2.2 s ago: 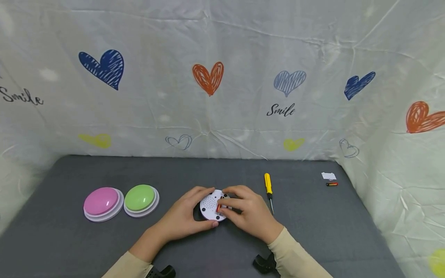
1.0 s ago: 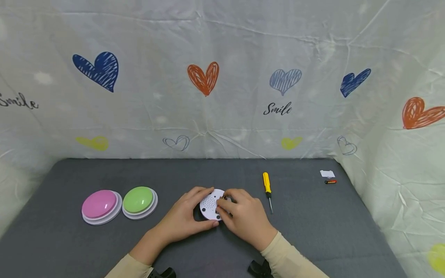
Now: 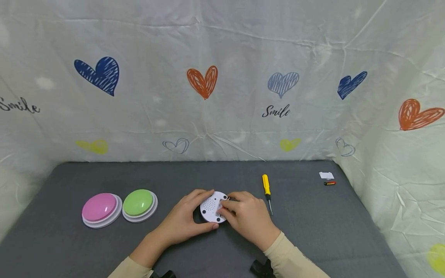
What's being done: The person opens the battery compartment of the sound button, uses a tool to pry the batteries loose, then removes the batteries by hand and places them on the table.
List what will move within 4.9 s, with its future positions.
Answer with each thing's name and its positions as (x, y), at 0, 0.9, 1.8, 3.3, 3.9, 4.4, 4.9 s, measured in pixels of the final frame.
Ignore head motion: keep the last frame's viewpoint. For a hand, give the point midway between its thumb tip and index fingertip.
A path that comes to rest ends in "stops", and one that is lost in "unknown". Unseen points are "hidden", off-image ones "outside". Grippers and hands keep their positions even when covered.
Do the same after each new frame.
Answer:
red and black battery: (220, 207) hidden hidden hidden hidden (334, 188) (334, 188)
right hand: (206, 206) (251, 174) (311, 180) (315, 179) (291, 173) (258, 180) (217, 203)

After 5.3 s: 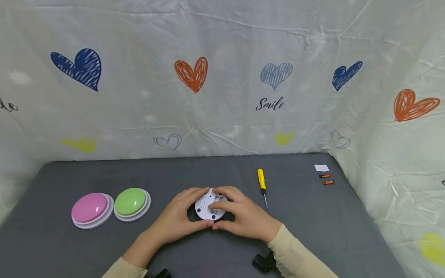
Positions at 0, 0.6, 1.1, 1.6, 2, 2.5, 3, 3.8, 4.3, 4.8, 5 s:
white round sound button: (211, 205) (213, 205) (218, 197) (228, 175) (225, 165) stops
green-topped sound button: (132, 204) (132, 204) (132, 204) (132, 204) (132, 204) (132, 204) (132, 204) (132, 204) (132, 206) (141, 205) (155, 204)
left hand: (199, 202) (199, 202) (204, 195) (213, 174) (211, 164) (211, 164) (192, 182) (122, 204) (121, 206) (131, 205) (145, 205)
right hand: (199, 215) (203, 215) (208, 206) (217, 183) (216, 172) (215, 172) (207, 170) (125, 204) (121, 207) (132, 207) (145, 207)

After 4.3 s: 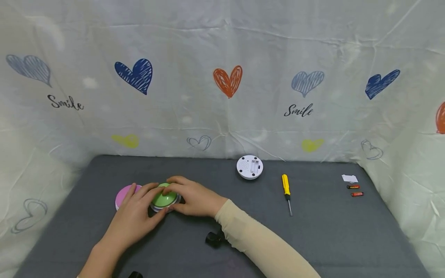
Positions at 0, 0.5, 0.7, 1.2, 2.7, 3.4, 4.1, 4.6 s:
green-topped sound button: (165, 198) (173, 198) (185, 198) (218, 203) (238, 207) stops
left hand: (157, 197) (165, 196) (177, 198) (210, 203) (226, 204) (225, 198) (221, 193) (222, 195)
right hand: (157, 198) (165, 198) (177, 199) (209, 205) (230, 207) (230, 203) (233, 197) (232, 196)

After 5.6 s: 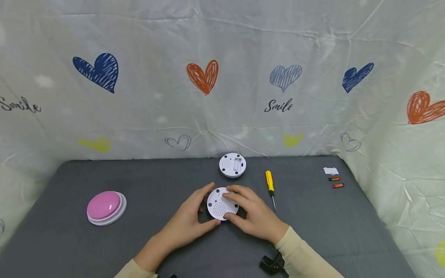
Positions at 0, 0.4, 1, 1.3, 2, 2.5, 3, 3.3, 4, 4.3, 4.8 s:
green-topped sound button: (222, 204) (221, 203) (223, 204) (223, 206) (220, 203) (220, 207) (220, 209) (220, 211) stops
white battery cover: hidden hidden hidden (231, 209) (223, 212) (220, 215) (220, 217) (219, 220) stops
left hand: (205, 201) (200, 197) (206, 204) (209, 207) (200, 199) (207, 206) (209, 206) (210, 207) stops
right hand: (211, 203) (212, 204) (210, 204) (209, 204) (210, 204) (209, 209) (208, 215) (209, 217) (210, 220) stops

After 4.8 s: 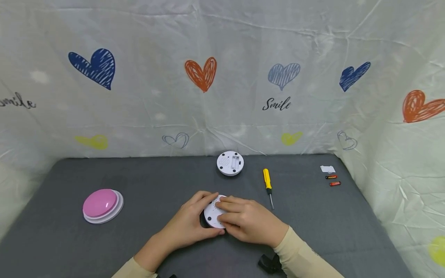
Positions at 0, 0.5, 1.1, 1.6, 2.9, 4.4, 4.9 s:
white battery cover: (218, 220) (218, 221) hidden hidden hidden (276, 164) (301, 162)
right hand: (209, 218) (209, 219) (206, 222) (205, 221) (212, 215) (263, 167) (288, 163)

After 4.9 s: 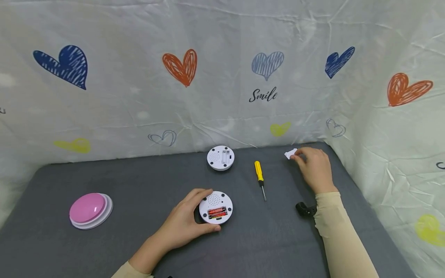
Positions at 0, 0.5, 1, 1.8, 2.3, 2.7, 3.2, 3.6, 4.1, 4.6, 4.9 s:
yellow-handled screwdriver: (260, 177) (260, 177) (260, 177) (259, 174) (260, 177) (258, 169) (251, 161) (240, 176) (232, 186) (232, 189) (237, 184)
right hand: (278, 155) (282, 159) (282, 155) (241, 168) (241, 174) (243, 169) (235, 163) (226, 175) (218, 186) (218, 189) (223, 181)

